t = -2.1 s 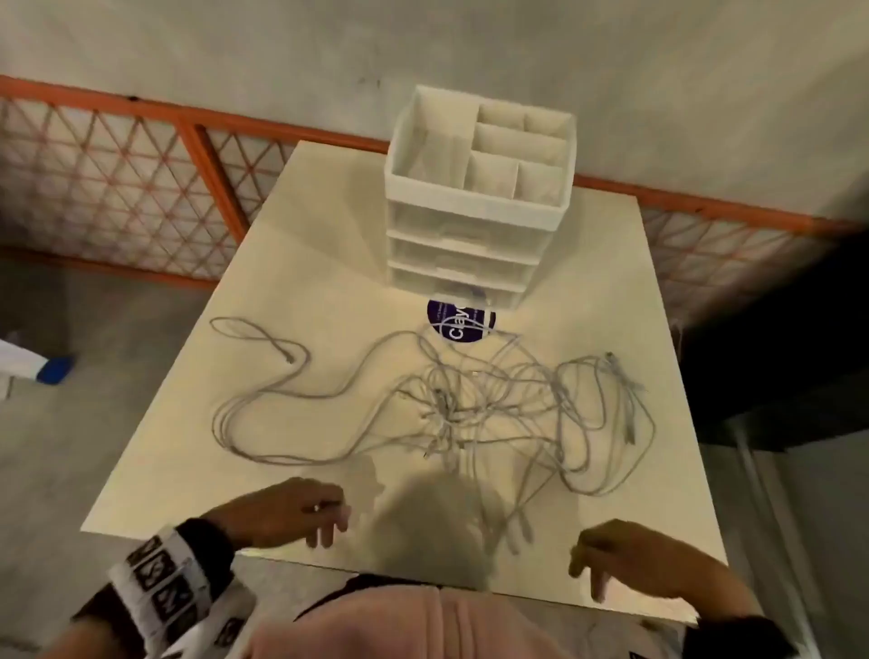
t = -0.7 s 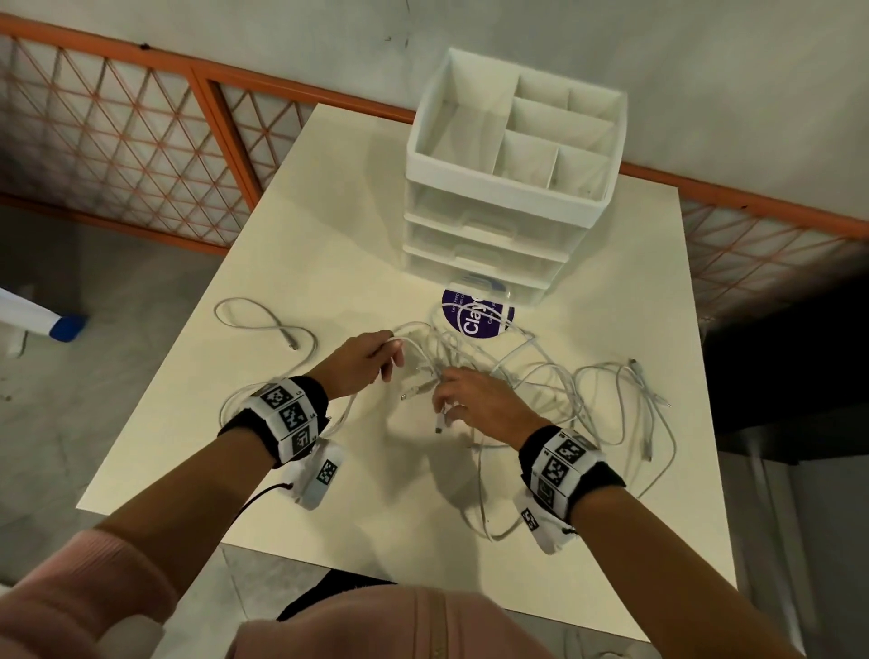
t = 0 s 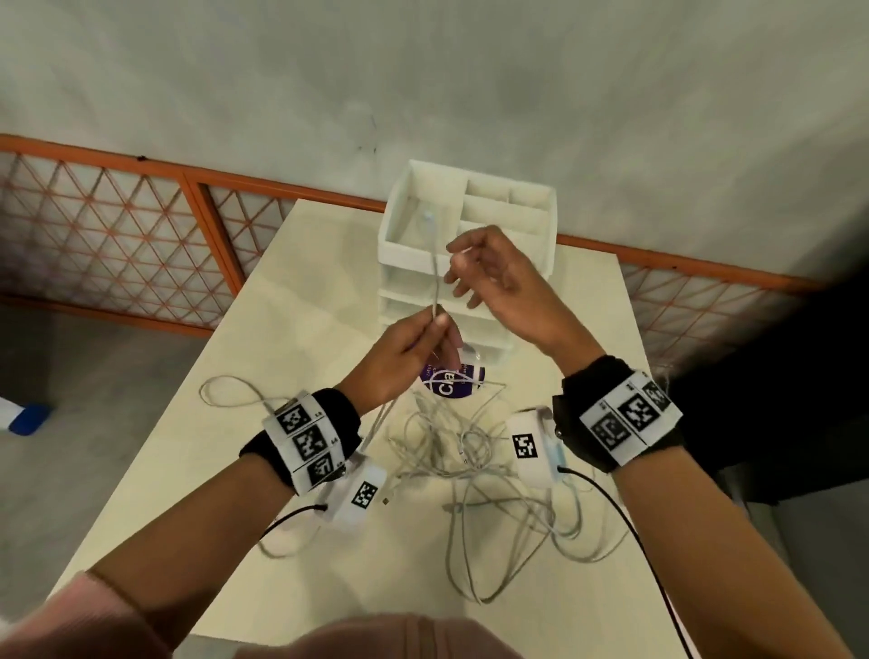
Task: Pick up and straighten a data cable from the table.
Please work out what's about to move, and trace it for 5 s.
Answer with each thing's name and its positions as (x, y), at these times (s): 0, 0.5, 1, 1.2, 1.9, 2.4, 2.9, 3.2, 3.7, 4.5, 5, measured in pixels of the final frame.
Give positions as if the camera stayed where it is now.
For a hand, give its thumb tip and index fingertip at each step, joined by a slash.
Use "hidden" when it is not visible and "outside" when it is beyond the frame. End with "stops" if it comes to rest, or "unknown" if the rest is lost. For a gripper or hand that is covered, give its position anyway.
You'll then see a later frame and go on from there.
white data cable: (434, 310) (386, 339) (438, 353) (442, 337) (511, 295) (477, 307) (475, 278) (456, 322) (396, 360) (271, 444) (308, 499)
left hand: (444, 316)/(457, 344) (371, 242)/(392, 277) (442, 360)/(448, 371) (397, 319)/(397, 343) (339, 355)/(344, 348) (420, 321)/(444, 320) (423, 259)/(425, 291) (396, 308)/(380, 297) (381, 338)/(386, 344) (323, 302)/(330, 344) (359, 340)/(350, 389)
right hand: (451, 259)/(449, 258) (454, 413)/(453, 417) (455, 326)/(451, 334) (487, 381)/(491, 381) (626, 271)/(603, 281) (523, 278)/(506, 288) (498, 367)/(509, 376) (552, 342)/(557, 351) (404, 399)/(371, 331) (381, 435)/(382, 445) (409, 485)/(414, 469)

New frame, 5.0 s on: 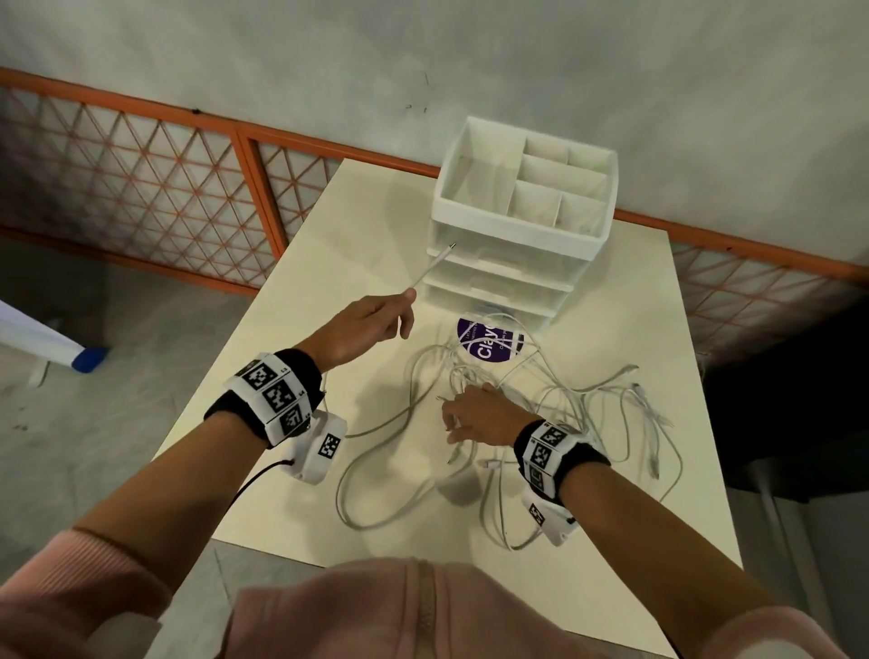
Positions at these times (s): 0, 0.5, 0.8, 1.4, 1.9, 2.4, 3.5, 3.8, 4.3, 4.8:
white data cable: (360, 435) (355, 457) (348, 464) (417, 363) (447, 346) (412, 305) (474, 313) (487, 303) (486, 278) (489, 254)
white data cable: hidden (461, 441) (452, 422) (495, 332) (488, 321) (500, 294) hidden hidden hidden hidden
left hand: (415, 290)/(403, 337) (404, 313)/(403, 355) (401, 317)/(412, 344) (480, 278)/(503, 297) (489, 253)/(491, 291) (420, 172)/(435, 209) (487, 335)/(472, 310) (484, 304)/(484, 310) (411, 235)/(416, 252) (399, 295)/(393, 306)
right hand: (446, 437)/(451, 424) (461, 458)/(453, 445) (447, 445)/(450, 436) (500, 222)/(506, 224) (484, 257)/(476, 250) (529, 406)/(524, 377) (503, 328)/(489, 328) (511, 302)/(514, 315) (553, 356)/(548, 363) (585, 253)/(563, 255)

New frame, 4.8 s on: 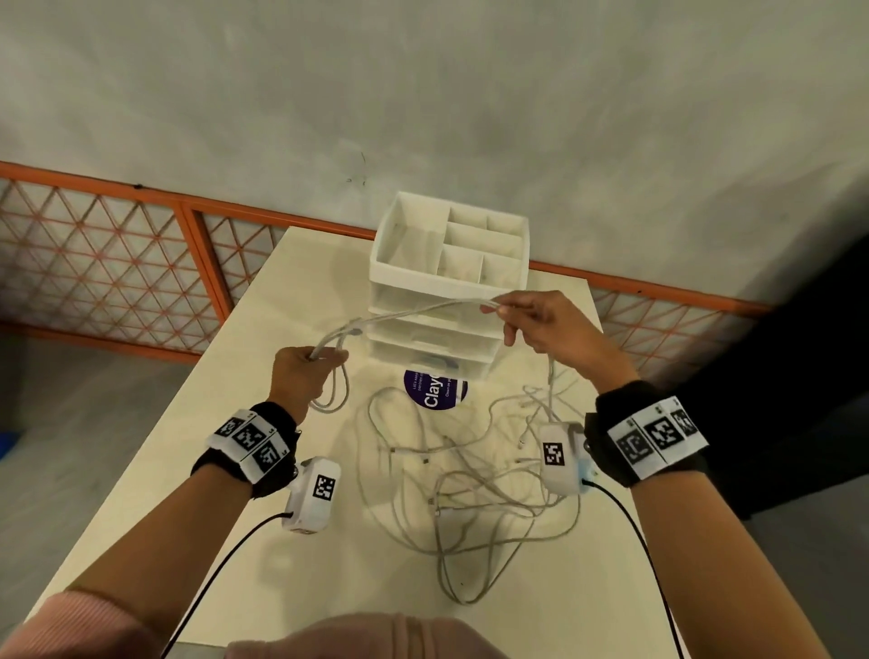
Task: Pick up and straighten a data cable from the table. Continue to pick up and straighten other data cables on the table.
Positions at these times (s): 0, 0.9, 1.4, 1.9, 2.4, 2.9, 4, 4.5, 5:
white data cable: (421, 310) (428, 323) (429, 312) (395, 334) (412, 331) (405, 376) (447, 589) (426, 590) (430, 584)
left hand: (341, 353)/(335, 363) (364, 277)/(369, 308) (329, 320)/(332, 345) (268, 304)/(285, 321) (281, 351)/(287, 369) (260, 347)/(273, 362) (316, 583)/(322, 590) (366, 537)/(364, 541) (376, 513)/(376, 525)
right hand: (501, 305)/(484, 308) (484, 395)/(490, 406) (528, 301)/(517, 312) (510, 353)/(521, 373) (529, 293)/(526, 309) (534, 404)/(549, 406) (605, 611)/(591, 612) (531, 495)/(527, 496) (530, 515)/(539, 509)

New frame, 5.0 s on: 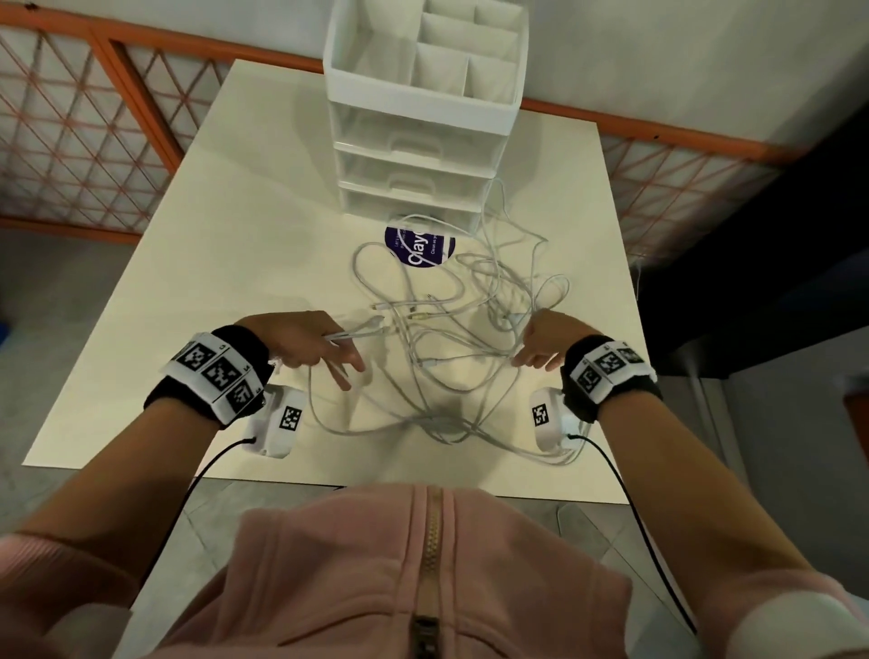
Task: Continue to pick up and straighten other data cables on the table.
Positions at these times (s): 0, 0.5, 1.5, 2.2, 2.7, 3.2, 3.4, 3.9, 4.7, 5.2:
white data cable: (414, 421) (421, 421) (415, 352) (416, 244) (413, 230) (342, 304) (333, 325) (367, 305) (376, 309) (355, 318)
white data cable: hidden (559, 319) (429, 275) hidden hidden (406, 263) (420, 243) (421, 209) (424, 215) (457, 228)
left hand: (356, 359)/(358, 372) (345, 388)/(354, 366) (384, 225)/(395, 256) (422, 252)/(432, 278) (427, 220)/(425, 257) (305, 135)/(309, 177) (301, 174)/(302, 210) (385, 204)/(378, 224) (402, 215)/(415, 201) (367, 235)/(356, 253)
right hand: (516, 362)/(526, 355) (553, 269)/(532, 267) (409, 246)/(424, 245) (419, 191)/(407, 143) (410, 176)/(410, 142) (457, 258)/(478, 295) (506, 223)/(524, 254) (447, 214)/(468, 250) (440, 201)/(423, 207) (530, 208)/(559, 255)

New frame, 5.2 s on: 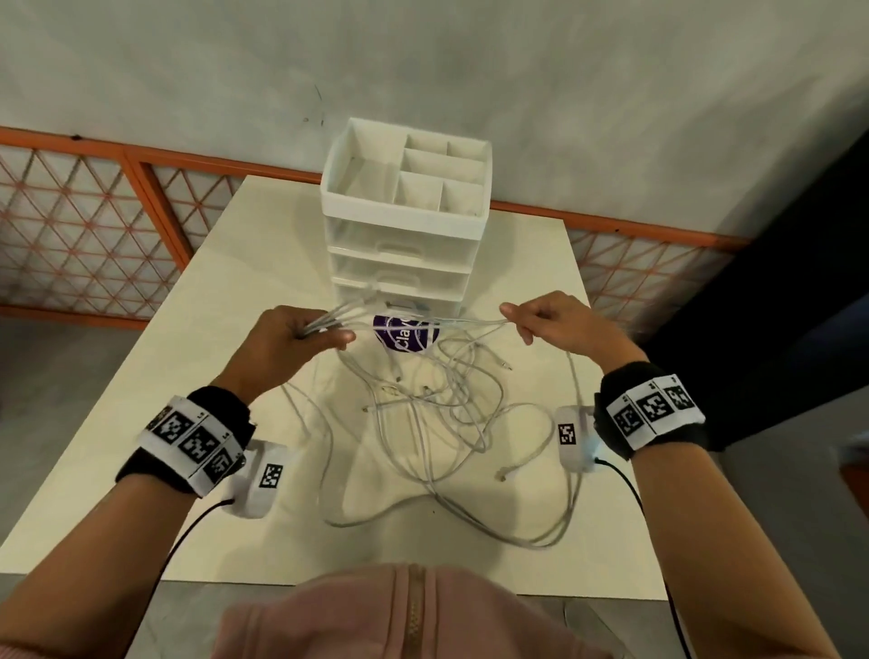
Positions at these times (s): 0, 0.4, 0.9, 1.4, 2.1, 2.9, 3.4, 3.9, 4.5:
white data cable: (339, 408) (339, 437) (347, 355) (361, 333) (375, 295) (388, 321) (434, 327) (419, 312) (418, 283)
left hand: (353, 331)/(343, 347) (352, 343)/(344, 370) (375, 244)/(363, 282) (359, 314)/(346, 303) (281, 251)/(283, 276) (290, 319)/(279, 330) (416, 299)/(419, 325) (340, 245)/(333, 283) (338, 198)/(338, 237)
right hand: (499, 304)/(529, 344) (508, 420)/(511, 415) (329, 388)/(329, 386) (393, 330)/(399, 345) (442, 359)/(456, 368) (474, 344)/(477, 346) (429, 349)/(427, 343) (481, 325)/(487, 342) (442, 346)/(428, 389)

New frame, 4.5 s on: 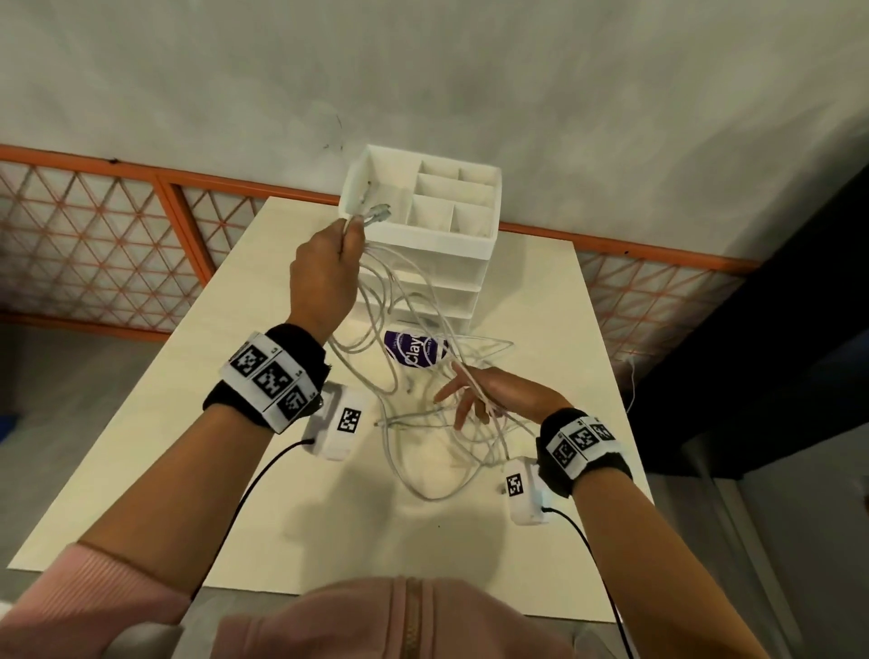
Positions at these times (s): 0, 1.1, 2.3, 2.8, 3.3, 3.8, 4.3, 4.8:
white data cable: (428, 299) (430, 316) (408, 326) (414, 393) (424, 524) (419, 522) (398, 494) (390, 458)
white data cable: hidden hidden hidden hidden (456, 423) (470, 413) (405, 386) (388, 384)
left hand: (355, 218)/(354, 255) (416, 260)/(404, 292) (301, 243)/(292, 280) (316, 341)/(295, 367) (341, 513)/(328, 493) (354, 497)/(339, 458) (394, 386)/(364, 392) (387, 355)/(396, 380)
right hand: (451, 361)/(436, 403) (406, 353)/(407, 335) (494, 356)/(505, 390) (498, 387)/(514, 415) (516, 541)/(529, 536) (502, 418)/(502, 414) (403, 333)/(420, 331) (396, 323)/(412, 320)

